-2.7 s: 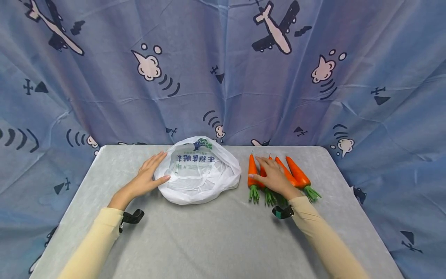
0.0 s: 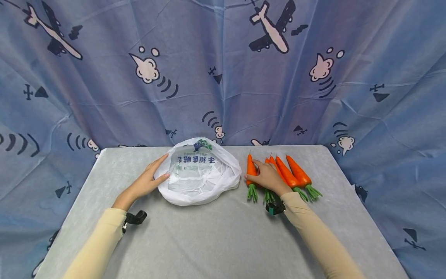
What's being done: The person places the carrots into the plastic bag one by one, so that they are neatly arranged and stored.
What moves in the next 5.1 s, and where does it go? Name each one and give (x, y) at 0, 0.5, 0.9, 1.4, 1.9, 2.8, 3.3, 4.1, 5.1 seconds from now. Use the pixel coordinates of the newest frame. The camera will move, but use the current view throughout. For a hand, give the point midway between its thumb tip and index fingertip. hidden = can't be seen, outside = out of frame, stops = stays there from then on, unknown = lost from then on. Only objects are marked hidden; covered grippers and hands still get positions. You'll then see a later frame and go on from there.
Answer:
orange carrot with green top: (252, 174) (251, 171) (252, 168) (251, 163) (243, 161) (224, 164) (215, 166) (204, 171) (190, 168)
right hand: (256, 167) (257, 167) (258, 164) (257, 158) (249, 157) (231, 158) (222, 161) (211, 167) (197, 165)

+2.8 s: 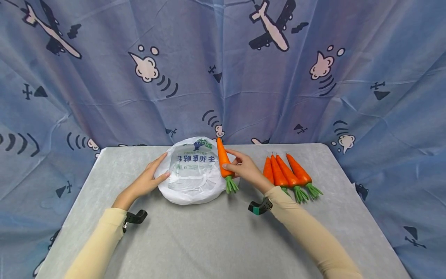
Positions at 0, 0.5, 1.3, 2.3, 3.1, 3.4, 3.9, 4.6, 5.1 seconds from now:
orange carrot with green top: (224, 163) (215, 165) (204, 170) (190, 168) (184, 166) (182, 167) (179, 168) (175, 169) (174, 169)
right hand: (232, 158) (222, 160) (211, 166) (197, 164) (191, 164) (189, 165) (187, 167) (184, 168) (182, 169)

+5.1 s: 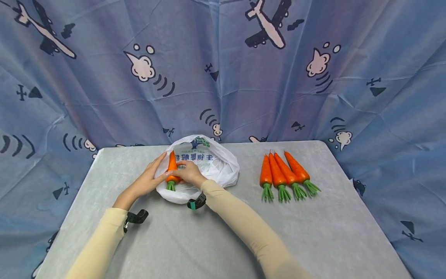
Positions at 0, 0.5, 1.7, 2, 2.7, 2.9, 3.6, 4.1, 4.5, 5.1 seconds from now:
right hand: (180, 168) (181, 168) (205, 168) (222, 166) (262, 165) (266, 165) (274, 167) stops

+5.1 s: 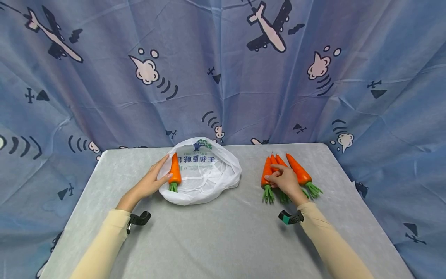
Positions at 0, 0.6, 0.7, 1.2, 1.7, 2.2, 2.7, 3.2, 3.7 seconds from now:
orange carrot with green top: (267, 174) (267, 175) (266, 175) (265, 174) (263, 174) (261, 174) (259, 174) stops
right hand: (275, 171) (274, 171) (274, 172) (273, 173) (269, 172) (267, 170) (265, 169) stops

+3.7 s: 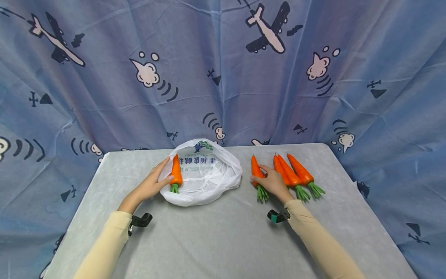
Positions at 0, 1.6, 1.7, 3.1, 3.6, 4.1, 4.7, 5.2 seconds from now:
orange carrot with green top: (256, 174) (253, 169) (253, 169) (228, 167) (216, 170) (207, 169) (200, 167) (194, 166)
right hand: (262, 170) (260, 166) (259, 166) (234, 164) (222, 166) (213, 167) (206, 164) (200, 162)

